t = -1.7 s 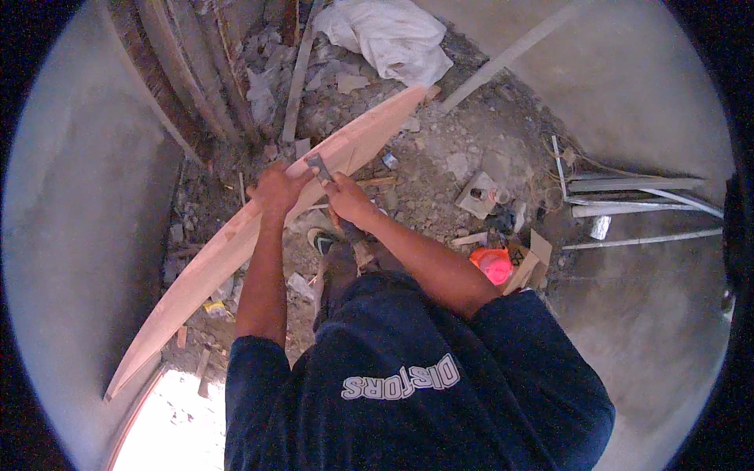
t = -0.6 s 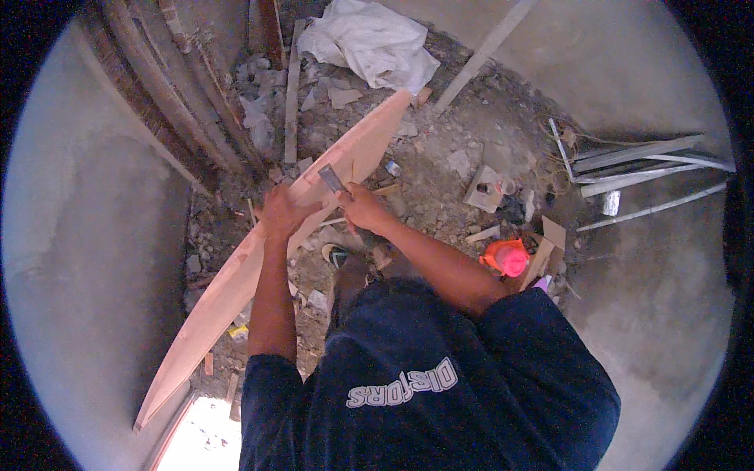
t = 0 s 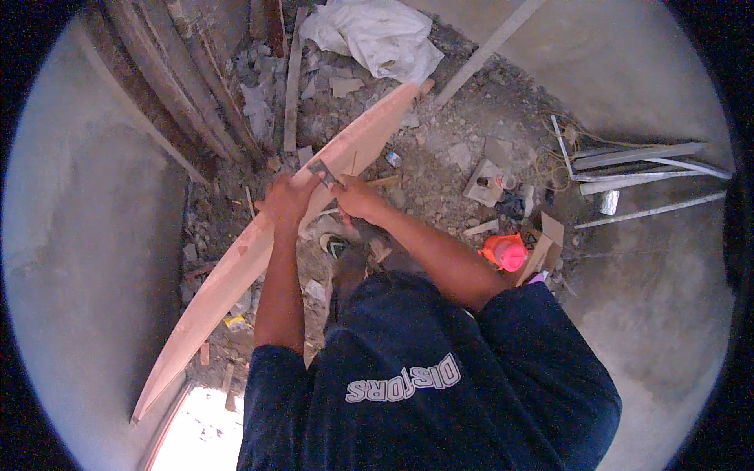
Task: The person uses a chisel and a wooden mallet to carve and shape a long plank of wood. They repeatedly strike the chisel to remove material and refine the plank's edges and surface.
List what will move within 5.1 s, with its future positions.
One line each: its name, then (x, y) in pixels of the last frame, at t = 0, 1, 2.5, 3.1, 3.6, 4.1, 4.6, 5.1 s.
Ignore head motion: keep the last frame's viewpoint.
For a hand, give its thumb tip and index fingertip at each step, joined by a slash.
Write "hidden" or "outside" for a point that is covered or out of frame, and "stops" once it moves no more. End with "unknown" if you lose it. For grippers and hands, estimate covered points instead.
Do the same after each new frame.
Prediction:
long wooden plank panel: (253, 245) (256, 246) (254, 247) (280, 214) (291, 207) (290, 212) (282, 215) (260, 247)
chisel with black-wrapped wooden handle: (349, 205) (350, 181) (362, 178) (412, 223) (421, 206) (425, 197) (408, 183) (369, 146)
left hand: (324, 179)/(288, 179) (324, 181)/(291, 182) (299, 202)/(287, 190) (322, 189)/(326, 157) (304, 178)/(295, 165) (290, 173)/(285, 173) (286, 164)/(268, 161) (298, 210)/(271, 210)
right hand: (330, 187)/(334, 192) (343, 183)/(347, 171) (351, 168)/(359, 164) (410, 196)/(412, 204) (413, 191)/(414, 181) (413, 184)/(410, 185) (400, 181)/(397, 176) (370, 149)/(357, 141)

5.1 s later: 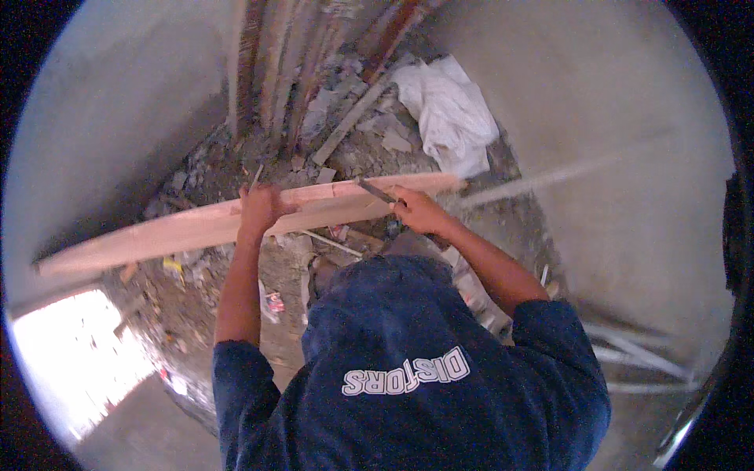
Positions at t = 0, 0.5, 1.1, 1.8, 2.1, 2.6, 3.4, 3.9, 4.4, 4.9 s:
long wooden plank panel: (242, 219) (266, 217) (261, 217) (281, 202) stops
chisel with black-wrapped wooden handle: (391, 201) (386, 193) (381, 189) (403, 249) (345, 286) (365, 294) (355, 304) (326, 305) (265, 309) (274, 209)
wooden-handled hatchet hammer: (366, 240) (366, 240) (366, 240) (366, 240) (366, 240) (375, 235) (376, 239) (390, 256) (409, 210) (391, 154)
left hand: (299, 212)/(276, 196) (279, 208)/(260, 193) (282, 206)/(264, 192) (382, 274)/(374, 258) (349, 299)/(338, 297) (368, 310)/(358, 312) (361, 318)/(346, 316) (331, 302)/(327, 307) (277, 300)/(272, 300) (285, 195)/(272, 196)
right hand: (391, 204)/(385, 191) (387, 199)/(367, 187) (384, 192)/(358, 181) (375, 261)/(365, 264) (371, 247)/(374, 251) (385, 238)/(390, 232) (374, 246)/(380, 243) (385, 262)/(391, 259) (399, 224)/(379, 211) (400, 170)/(395, 160)

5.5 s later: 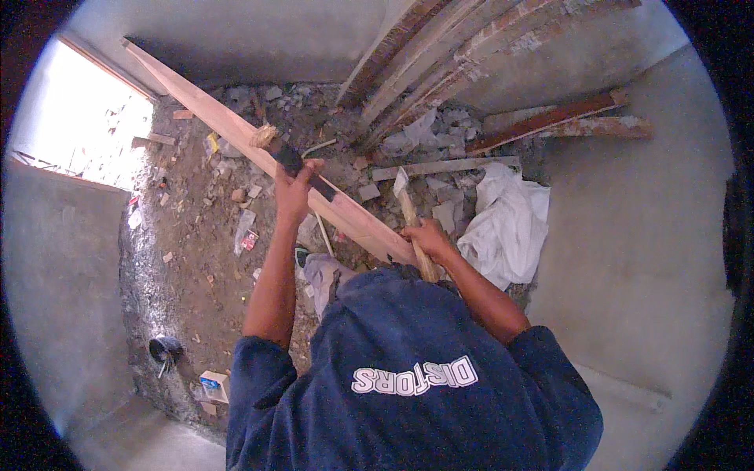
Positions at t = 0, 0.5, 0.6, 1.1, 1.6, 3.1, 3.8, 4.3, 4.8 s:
chisel with black-wrapped wooden handle: (296, 166) (317, 161) (317, 163) (287, 166) (290, 163) (308, 158) (317, 161) (369, 181) (276, 167)
wooden-handled hatchet hammer: (412, 219) (409, 218) (408, 219) (410, 221) (409, 222) (410, 223) (348, 141) (392, 136) (468, 164)
left hand: (311, 162)/(306, 160) (334, 171)/(325, 156) (334, 171)/(322, 157) (301, 152)/(287, 155) (297, 146)/(285, 149) (325, 151)/(304, 144) (334, 158)/(317, 150) (375, 185)/(363, 164) (290, 165)/(283, 157)
right hand: (403, 234)/(407, 232) (402, 236)/(406, 232) (401, 236)/(405, 232) (402, 237)/(404, 235) (402, 234)/(404, 233) (403, 234)/(406, 235) (371, 165)/(384, 149) (400, 167)/(402, 161) (458, 189)/(456, 187)

